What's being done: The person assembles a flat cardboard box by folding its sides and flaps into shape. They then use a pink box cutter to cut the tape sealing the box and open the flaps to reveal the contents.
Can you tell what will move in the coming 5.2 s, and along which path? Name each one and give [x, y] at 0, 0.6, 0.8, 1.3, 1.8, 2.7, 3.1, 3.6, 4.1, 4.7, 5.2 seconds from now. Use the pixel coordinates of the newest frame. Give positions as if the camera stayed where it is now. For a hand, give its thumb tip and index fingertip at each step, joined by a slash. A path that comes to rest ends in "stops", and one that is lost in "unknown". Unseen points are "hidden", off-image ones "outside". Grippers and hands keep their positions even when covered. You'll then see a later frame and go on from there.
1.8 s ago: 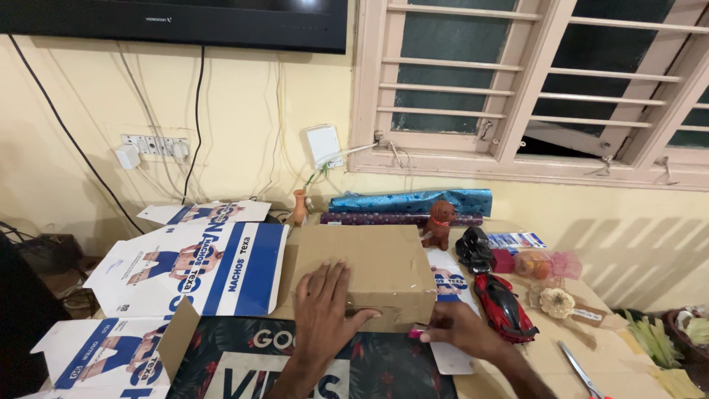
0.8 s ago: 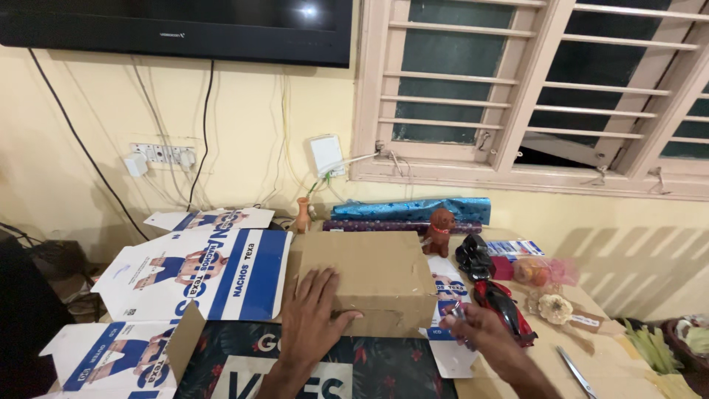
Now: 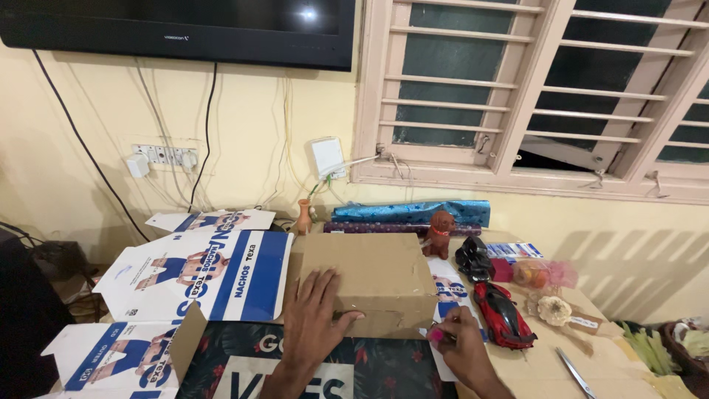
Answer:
pink and silver stapler-like tool: [441, 336] [440, 336] [445, 327] [448, 328] [447, 329] [461, 351] [399, 334] [369, 318] [381, 318] [367, 354] [354, 339]
left hand: [362, 316]/[335, 276] [361, 317]/[335, 276] [361, 319]/[335, 277] [358, 330]/[319, 274] [347, 321]/[320, 279] [348, 319]/[322, 276] [347, 320]/[322, 278] [335, 316]/[324, 280] stops
right hand: [438, 344]/[434, 332] [443, 340]/[436, 323] [445, 333]/[442, 319] [437, 336]/[446, 327] [431, 342]/[446, 327] [445, 340]/[446, 329] [399, 342]/[394, 337] [371, 341]/[360, 319] [368, 319]/[366, 287] [369, 353]/[372, 320] [342, 356]/[347, 351]

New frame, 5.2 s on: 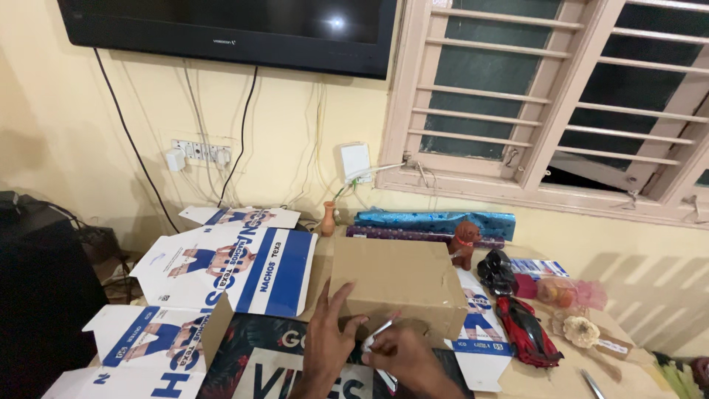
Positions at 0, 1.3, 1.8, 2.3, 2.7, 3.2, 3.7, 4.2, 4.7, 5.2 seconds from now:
pink and silver stapler-like tool: [379, 341] [389, 301] [387, 295] [386, 294] [384, 296] [386, 294] [430, 289] [453, 323] outside outside
left hand: [364, 317]/[352, 277] [360, 317]/[350, 282] [373, 328]/[351, 280] [369, 324]/[350, 282] [372, 323]/[348, 283] [374, 321]/[347, 283] [371, 337]/[343, 276] [372, 320]/[347, 278] [378, 324]/[362, 274] [415, 327]/[403, 288]
right hand: [367, 358]/[371, 353] [378, 319]/[382, 300] [375, 312]/[377, 286] [375, 309]/[378, 288] [373, 310]/[374, 291] [373, 308]/[372, 292] [420, 310]/[417, 293] [455, 359]/[455, 343] outside [452, 328]/[455, 310]

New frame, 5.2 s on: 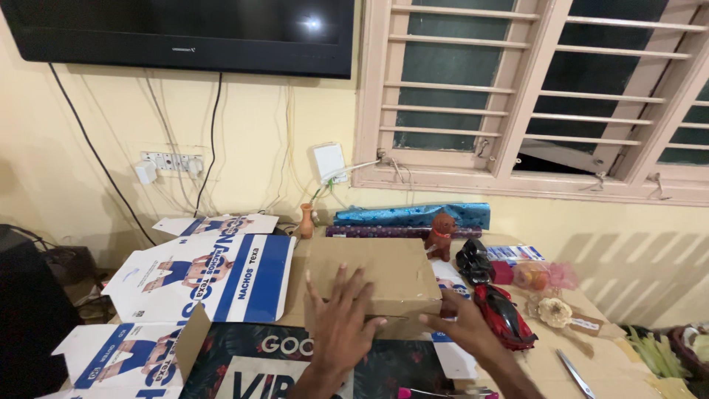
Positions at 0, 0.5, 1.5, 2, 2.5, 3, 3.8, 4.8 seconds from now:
pink and silver stapler-like tool: [443, 393] [443, 393] [443, 345] [440, 374] [438, 375] [448, 332] [449, 330] [423, 324]
left hand: [384, 322]/[370, 284] [395, 315]/[385, 283] stops
right hand: [424, 319]/[427, 302] [435, 368]/[450, 351] [445, 342]/[444, 332] [433, 352]/[435, 335] [439, 391]/[433, 352] [450, 340]/[450, 346] [444, 342]/[442, 326] [415, 338]/[414, 316]

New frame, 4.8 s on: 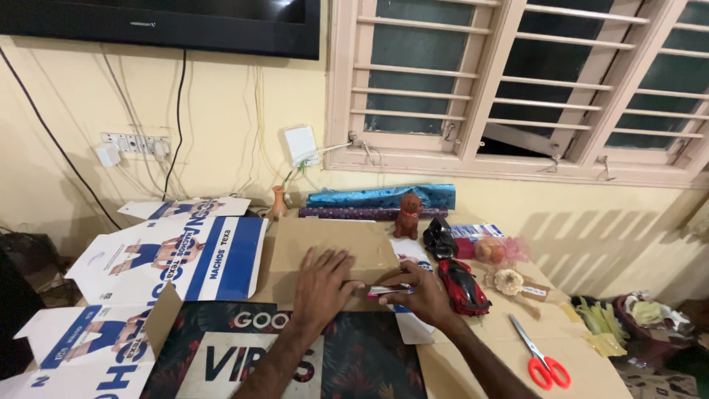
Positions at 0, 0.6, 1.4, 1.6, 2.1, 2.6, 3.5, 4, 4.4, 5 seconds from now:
pink and silver stapler-like tool: [390, 290] [390, 294] [382, 296] [378, 297] [376, 297] [371, 292] [365, 287] [361, 287] [380, 306] [425, 326]
right hand: [382, 303]/[382, 284] [384, 306]/[382, 286] [377, 304]/[375, 296] [373, 305]/[373, 294] [373, 302]/[400, 286] [370, 301]/[368, 288] [368, 301]/[367, 281] [366, 297]/[366, 274] [384, 319]/[380, 299] [467, 335]/[453, 318]

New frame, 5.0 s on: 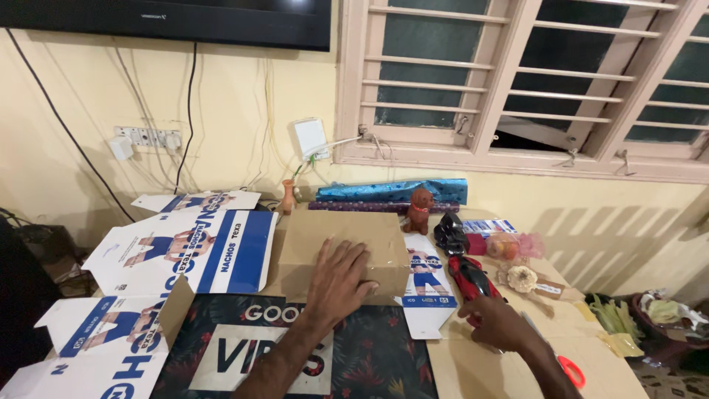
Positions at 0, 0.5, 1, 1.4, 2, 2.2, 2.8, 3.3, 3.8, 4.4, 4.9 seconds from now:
brown cardboard box: [343, 257] [341, 255] [332, 255] [329, 256] [327, 257] [332, 258] [332, 259] [332, 260] [333, 260] [334, 260] [362, 250]
pink and silver stapler-like tool: [427, 328] [463, 349] stops
left hand: [375, 286]/[366, 251] [358, 275]/[356, 253] [343, 274]/[345, 258] [337, 270]/[340, 256] [333, 273]/[339, 258] [340, 275]/[345, 260] [339, 277]/[344, 261] [337, 278]/[345, 263] [338, 278]/[346, 262] [290, 245]/[255, 243] [368, 280]/[317, 254]
right hand: [477, 335]/[463, 317] [439, 309]/[454, 300] [433, 284]/[427, 285] [418, 290]/[422, 285] [402, 296]/[403, 280] [396, 290]/[400, 277] [410, 289]/[416, 281] [407, 289]/[407, 279] [407, 282]/[410, 245] [401, 274]/[396, 258] [423, 244]/[428, 252]

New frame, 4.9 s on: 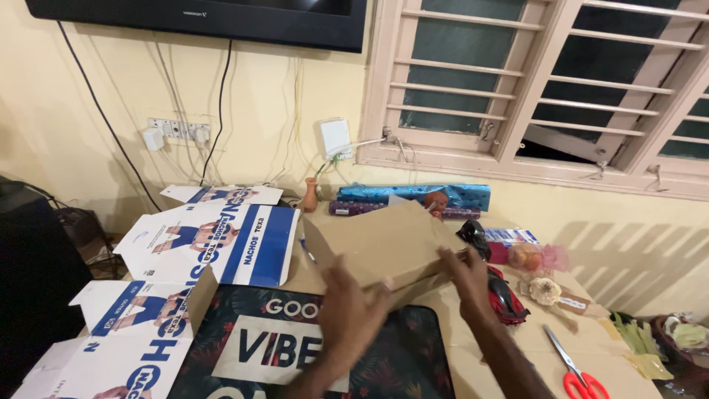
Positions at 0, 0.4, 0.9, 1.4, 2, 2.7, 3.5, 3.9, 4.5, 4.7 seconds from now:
brown cardboard box: [382, 253] [401, 280] [394, 282] [400, 287] [410, 295] [375, 287] [347, 267] [322, 272] stops
left hand: [389, 283]/[339, 254] [448, 375]/[439, 310] [392, 330]/[359, 262] [390, 341]/[351, 276] [402, 357]/[372, 291] [303, 272]/[315, 259] [289, 231]/[290, 221] [369, 315]/[381, 262] [378, 303]/[403, 291] [383, 300]/[404, 291]
right hand: [443, 250]/[448, 258] [450, 241]/[465, 238] [442, 248]/[446, 239] [445, 244]/[436, 238] [425, 251]/[430, 225] [441, 267]/[438, 265] [412, 283]/[415, 274] [404, 299]/[397, 281] [440, 361]/[414, 329] [431, 334]/[424, 322]

